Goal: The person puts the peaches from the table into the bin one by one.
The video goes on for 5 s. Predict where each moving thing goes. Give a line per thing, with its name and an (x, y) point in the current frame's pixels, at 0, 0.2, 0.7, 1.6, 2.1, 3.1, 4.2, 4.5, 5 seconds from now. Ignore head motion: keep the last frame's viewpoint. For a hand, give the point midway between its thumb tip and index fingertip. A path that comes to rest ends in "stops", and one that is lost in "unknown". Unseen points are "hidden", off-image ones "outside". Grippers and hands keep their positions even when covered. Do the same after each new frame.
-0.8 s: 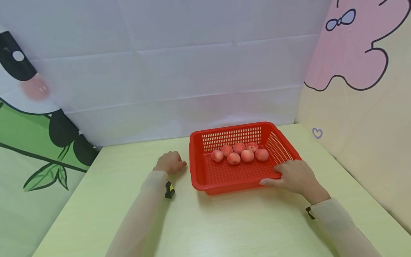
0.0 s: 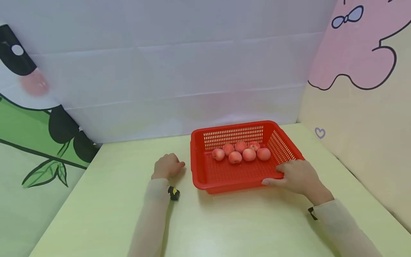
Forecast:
small pink peach: hidden hidden hidden hidden hidden hidden (226, 154) (224, 158) (222, 165)
left hand: (172, 166) (172, 165) (169, 148) (190, 136) (201, 132) (222, 144) (223, 157) (223, 161) (223, 166)

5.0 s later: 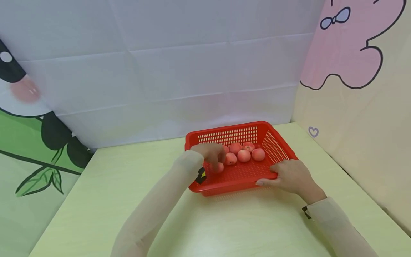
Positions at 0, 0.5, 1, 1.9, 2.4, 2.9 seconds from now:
left hand: (218, 168) (217, 169) (217, 169) (211, 147) (174, 131) (166, 139)

